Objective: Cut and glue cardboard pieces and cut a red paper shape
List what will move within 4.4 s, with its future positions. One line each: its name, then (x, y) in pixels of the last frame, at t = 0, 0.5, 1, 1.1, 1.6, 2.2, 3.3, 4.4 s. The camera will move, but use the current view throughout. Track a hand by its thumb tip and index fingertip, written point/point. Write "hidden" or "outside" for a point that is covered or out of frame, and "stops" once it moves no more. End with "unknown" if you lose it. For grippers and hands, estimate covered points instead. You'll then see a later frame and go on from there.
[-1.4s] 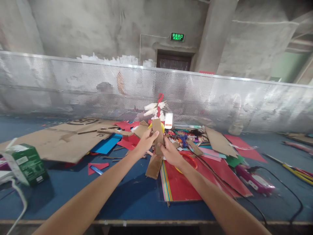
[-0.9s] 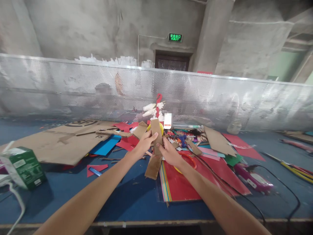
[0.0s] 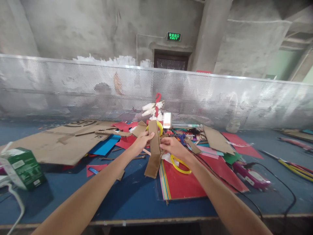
scissors with yellow and red handles: (177, 161) (177, 161) (177, 161) (177, 161) (177, 159) (171, 143) (159, 151) (157, 152)
brown cardboard strip: (154, 137) (161, 132) (157, 133) (157, 133) (149, 137) (145, 131) stops
brown cardboard strip: (152, 141) (147, 149) (140, 158) stops
right hand: (158, 147)/(158, 146) (162, 141)/(162, 141) (162, 141)/(161, 141) (160, 143)/(160, 142) (175, 157)/(176, 151) (167, 144)/(169, 142) (151, 149)/(156, 152) (149, 150)/(155, 156)

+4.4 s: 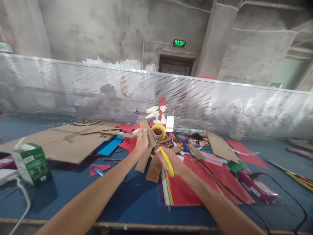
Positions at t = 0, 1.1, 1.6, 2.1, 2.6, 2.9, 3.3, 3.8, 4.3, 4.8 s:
scissors with yellow and red handles: (163, 155) (162, 154) (170, 158) (176, 164) stops
brown cardboard strip: (148, 133) (149, 132) (153, 133) (144, 155) (140, 159) (156, 145) (163, 145) (166, 143) (174, 139) (195, 131)
brown cardboard strip: (144, 160) (144, 160) (144, 160) (144, 160) (144, 164) (167, 147) (176, 147) (179, 145) (190, 141) (205, 133)
left hand: (146, 129)/(148, 132) (146, 127)/(149, 128) (153, 129)/(154, 129) (147, 153)/(147, 146) (149, 153)/(148, 148) (161, 143)/(160, 140) (167, 147)/(167, 142) (166, 155)/(170, 139) (170, 152)/(173, 138) (178, 152)/(176, 148)
right hand: (153, 152)/(158, 159) (157, 146)/(159, 158) (164, 154)/(168, 156) (175, 163)/(175, 161) (175, 141)/(175, 142) (171, 137)/(171, 128) (169, 137)/(168, 130) (175, 135)/(175, 126) (175, 136)/(177, 124) (199, 126)/(204, 121)

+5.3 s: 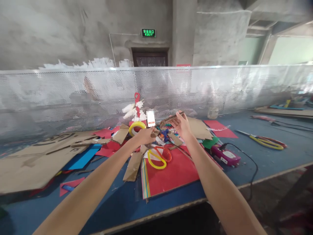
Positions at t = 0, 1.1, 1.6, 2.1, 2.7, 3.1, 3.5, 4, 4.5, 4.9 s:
brown cardboard strip: (172, 119) (147, 133) (146, 136) (146, 137) (147, 135) (149, 133) (149, 132) (148, 135) (147, 139) (141, 135)
brown cardboard strip: (172, 121) (138, 136) (134, 139) (133, 140) (133, 139) (136, 136) (137, 136) (135, 139) hidden hidden
left hand: (154, 139)/(154, 132) (147, 144)/(149, 130) (146, 147)/(148, 132) (147, 148)/(149, 133) (147, 146)/(151, 132) (146, 146)/(149, 132) (146, 145)/(149, 133) (144, 143)/(149, 133) (143, 145)/(148, 143) (142, 139)/(143, 138)
right hand: (176, 113)/(180, 113) (148, 131)/(151, 119) (147, 129)/(149, 121) (146, 130)/(149, 123) (150, 127)/(152, 121) (152, 125)/(153, 118) (152, 125)/(153, 118) (151, 125)/(153, 117) (153, 125)/(150, 117) (147, 127)/(147, 123)

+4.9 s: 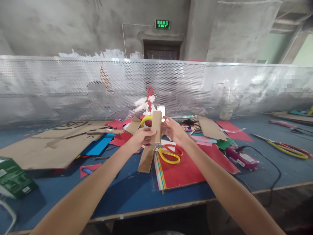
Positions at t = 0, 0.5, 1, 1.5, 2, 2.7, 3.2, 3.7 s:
brown cardboard strip: (156, 128) (154, 127) (152, 130) (143, 126) (144, 126) (158, 133) stops
left hand: (159, 132)/(158, 132) (157, 131)/(157, 129) (158, 131)/(157, 139) (153, 126)/(154, 133) (155, 125)/(157, 133) (148, 142)/(148, 132) (146, 144)/(147, 133) (145, 146)/(147, 134)
right hand: (165, 120)/(163, 117) (155, 133)/(155, 130) (158, 134)/(156, 130) (155, 130)/(156, 128) (155, 129)/(155, 127) (163, 131)/(161, 130) stops

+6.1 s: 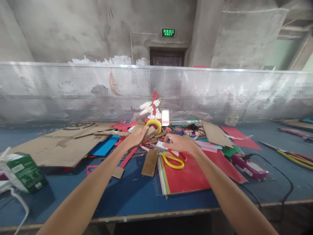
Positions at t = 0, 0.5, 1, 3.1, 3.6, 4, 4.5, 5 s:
scissors with yellow and red handles: (171, 157) (170, 156) (173, 140) (165, 146) (165, 144) (165, 145) (164, 146) (170, 149)
brown cardboard strip: (146, 135) (140, 135) (139, 132) (141, 127) (142, 127) (142, 128) (143, 129) (139, 135)
left hand: (147, 127)/(148, 130) (142, 124)/(143, 135) (140, 122)/(141, 132) (136, 128)/(137, 119) (137, 129)/(139, 120) unknown
right hand: (163, 146)/(166, 144) (169, 157)/(168, 153) (163, 136)/(169, 142) (155, 140)/(158, 146) (155, 140)/(159, 145) (155, 139)/(159, 146) (155, 139)/(158, 146) (165, 148)/(170, 148)

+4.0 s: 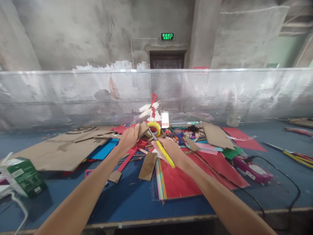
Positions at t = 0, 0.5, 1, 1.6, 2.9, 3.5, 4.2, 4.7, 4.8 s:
scissors with yellow and red handles: (161, 148) (160, 150) (168, 152) (169, 161) stops
brown cardboard strip: (141, 131) (142, 132) (137, 138) (145, 146) (159, 139) (162, 136) stops
right hand: (152, 142)/(156, 149) (153, 143)/(156, 150) (163, 152)/(168, 151) (154, 136)/(153, 129) (165, 128)/(165, 120) stops

